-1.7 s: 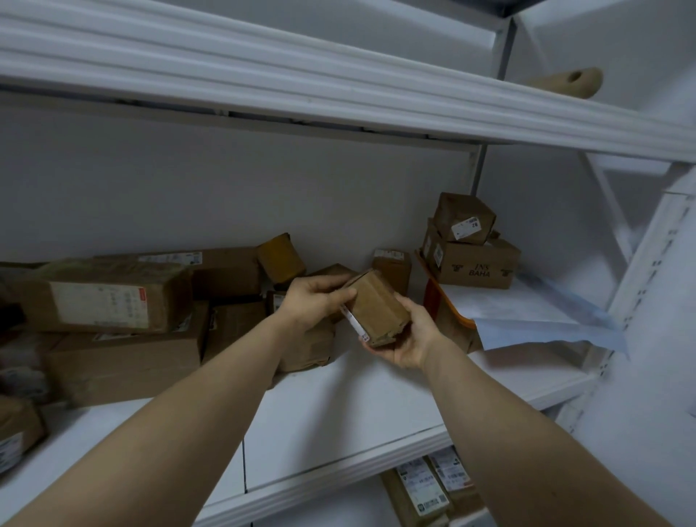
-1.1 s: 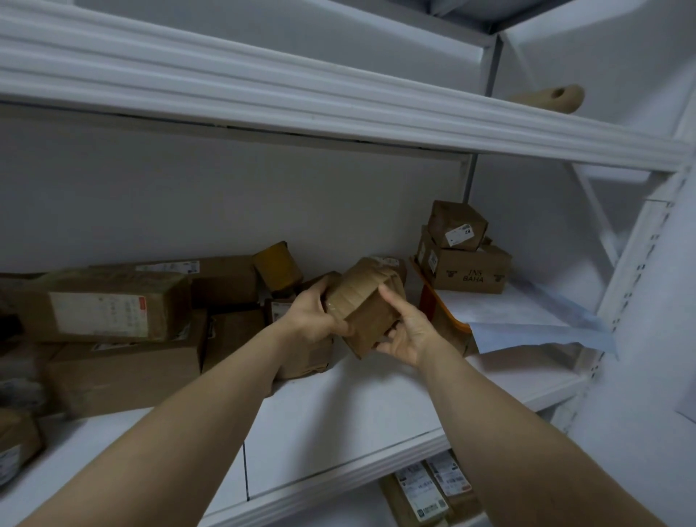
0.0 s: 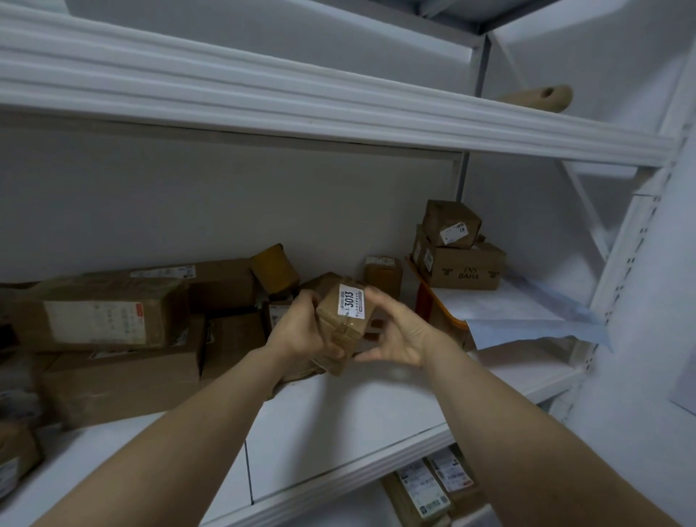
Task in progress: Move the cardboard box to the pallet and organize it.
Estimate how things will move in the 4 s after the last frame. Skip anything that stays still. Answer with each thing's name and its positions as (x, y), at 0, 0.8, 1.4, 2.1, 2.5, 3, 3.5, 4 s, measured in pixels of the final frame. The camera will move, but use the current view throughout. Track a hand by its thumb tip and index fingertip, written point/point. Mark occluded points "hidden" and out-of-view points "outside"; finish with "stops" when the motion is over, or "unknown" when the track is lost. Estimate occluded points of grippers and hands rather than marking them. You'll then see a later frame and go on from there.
small brown cardboard box labeled 3013: (343, 323) (364, 312) (365, 332) (433, 308) (516, 272) (566, 244) (542, 235) (512, 235)
left hand: (347, 353)/(327, 303) (356, 295)/(320, 292) (351, 329)/(353, 302) (439, 299)/(420, 292) (503, 234)/(465, 260) (512, 226)/(504, 237) (501, 219)/(498, 223) (503, 218)/(497, 218)
right hand: (352, 300)/(353, 294) (369, 348)/(382, 300) (347, 338)/(363, 314) (431, 317)/(449, 287) (521, 281)/(539, 269) (589, 252)/(572, 257) (530, 233)/(553, 237) (496, 239)/(510, 242)

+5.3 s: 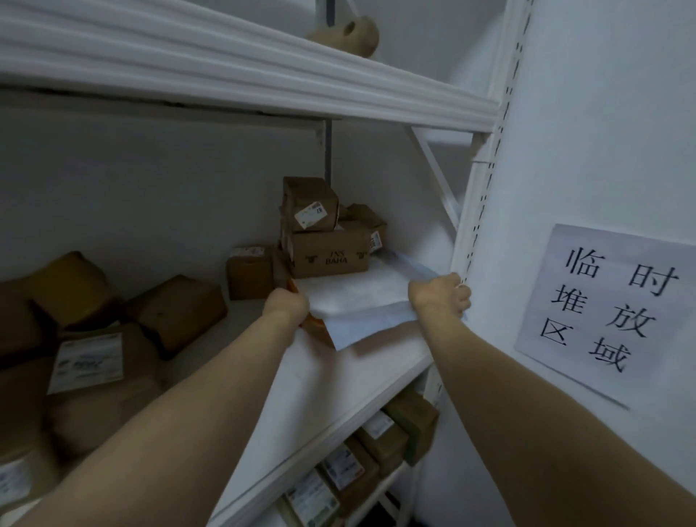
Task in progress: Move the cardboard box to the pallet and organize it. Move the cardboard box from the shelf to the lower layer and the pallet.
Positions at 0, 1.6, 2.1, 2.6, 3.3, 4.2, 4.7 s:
small brown cardboard box labeled 3013: (364, 227) (310, 242) (279, 284) (305, 353) (312, 332) (290, 314) (290, 314)
orange tray lined with pale blue paper: (357, 289) (326, 341) (306, 397) (326, 465) (324, 442) (303, 428) (332, 412)
left hand: (297, 300)/(295, 304) (233, 339)/(226, 338) unknown
right hand: (419, 287)/(451, 281) (402, 363)/(423, 363) (409, 438)/(428, 437) outside (409, 503)/(423, 501) (423, 417)/(404, 440) (452, 344)/(438, 358)

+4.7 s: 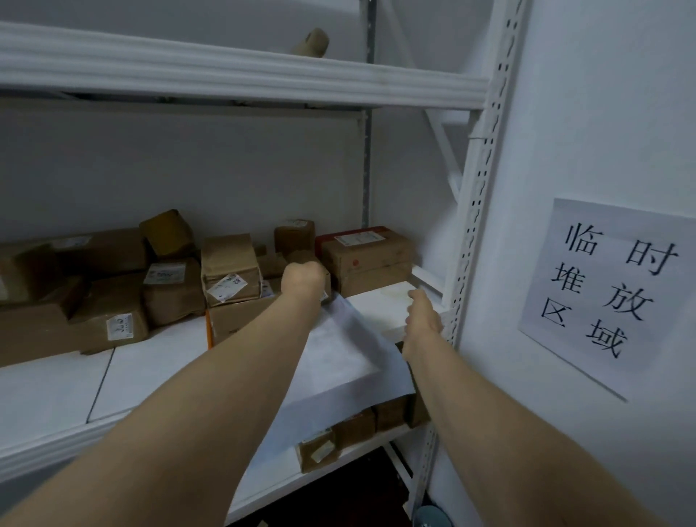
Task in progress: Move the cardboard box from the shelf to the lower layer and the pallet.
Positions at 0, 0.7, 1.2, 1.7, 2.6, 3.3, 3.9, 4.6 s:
red and brown printed cardboard box: (365, 260) (365, 260) (369, 257) (367, 239) (395, 229) (336, 302) (22, 352) outside
right hand: (404, 291)/(401, 307) (397, 244)/(403, 254) (394, 240)/(408, 248) (400, 241)/(408, 243) (436, 263)/(447, 252) (409, 369)/(419, 341) (112, 411)/(114, 383) (64, 434)/(96, 388)

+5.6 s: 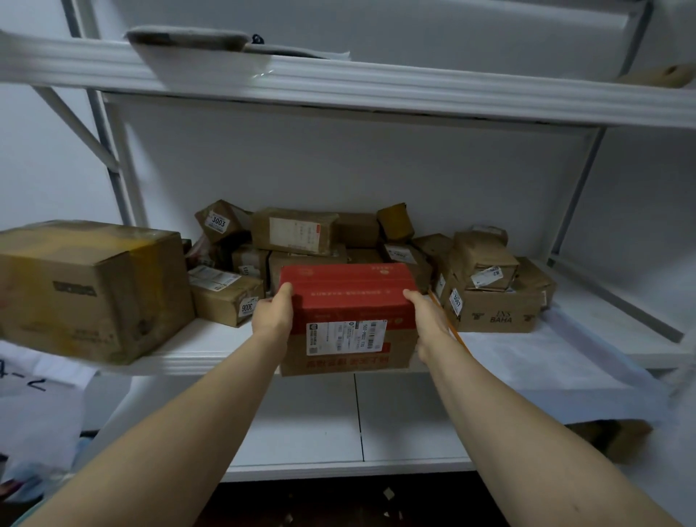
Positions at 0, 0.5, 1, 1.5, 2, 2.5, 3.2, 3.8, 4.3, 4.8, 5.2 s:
red and brown printed cardboard box: (348, 318) (349, 293) (353, 336) (346, 343) (355, 304) (353, 289) (336, 316) (364, 332) (396, 284) (576, 329) outside
left hand: (290, 287)/(292, 302) (288, 292)/(289, 293) (271, 298)/(290, 319) (298, 348)/(305, 352) (320, 298)/(283, 277) (365, 319)/(290, 251) (293, 321)/(274, 296) (315, 332)/(315, 313) (341, 281)/(336, 282) (495, 276)/(486, 286) (673, 356)/(655, 366)
right hand: (402, 290)/(400, 299) (407, 302)/(406, 294) (435, 308)/(412, 323) (412, 335)/(402, 338) (415, 330)/(406, 337) (390, 281)/(392, 281) (316, 267)/(348, 236) (329, 270)/(340, 242) (432, 256)/(448, 244) outside/(677, 350) outside

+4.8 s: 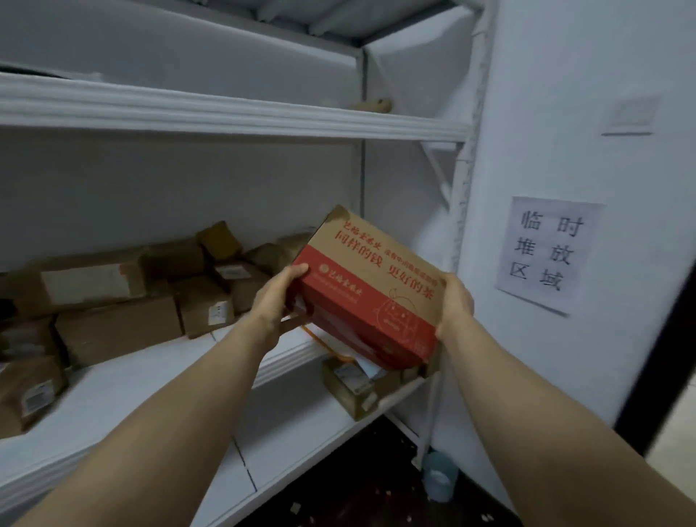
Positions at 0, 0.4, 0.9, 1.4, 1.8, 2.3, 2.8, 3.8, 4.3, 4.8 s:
red and brown printed cardboard box: (372, 288) (473, 333) (462, 294) (408, 268) (377, 293) (377, 296) (380, 280) (382, 280) (371, 292) (374, 294)
left hand: (308, 267)/(306, 277) (420, 285)/(417, 295) (405, 275)/(404, 281) (357, 299)/(367, 275) (318, 274)/(339, 304) (327, 312)/(329, 311) (345, 313)/(342, 295) (340, 263)/(333, 280) (331, 264)/(320, 291) (340, 276)/(324, 302)
right hand: (438, 277)/(425, 281) (563, 350)/(545, 350) (544, 299)/(501, 320) (446, 266)/(440, 269) (419, 264)/(400, 275) (417, 270)/(404, 287) (429, 272)/(413, 282) (431, 240)/(422, 248) (399, 254)/(401, 265) (408, 258)/(414, 269)

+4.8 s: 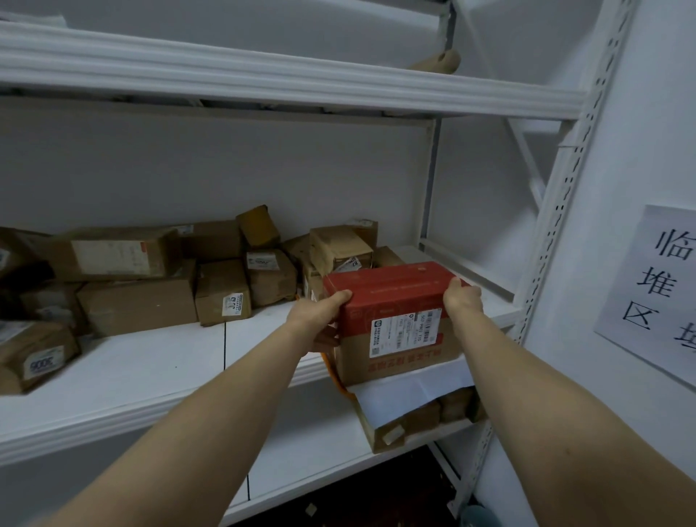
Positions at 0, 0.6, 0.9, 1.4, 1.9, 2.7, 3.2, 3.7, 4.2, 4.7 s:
small brown cardboard box labeled 3013: (387, 258) (387, 258) (387, 258) (387, 258) (387, 258) (400, 275) (426, 265) (456, 255) (450, 240) (443, 239)
orange tray lined with pale blue paper: (400, 388) (400, 388) (400, 388) (400, 388) (352, 368) (370, 376) (404, 369) (439, 361) (439, 336) (425, 336)
red and brown printed cardboard box: (397, 322) (389, 322) (389, 322) (389, 322) (395, 324) (429, 336) (451, 326) (474, 316) (465, 295) (460, 292)
left hand: (353, 291)/(334, 318) (279, 276)/(279, 303) (210, 288)/(216, 312) (264, 327)/(268, 330) (319, 354)/(327, 364) (338, 365)/(340, 372) unknown
right hand: (459, 279)/(468, 293) (358, 254)/(369, 243) (273, 274)/(280, 258) (357, 298)/(362, 277) (396, 379)/(411, 394) (436, 407)/(439, 416) unknown

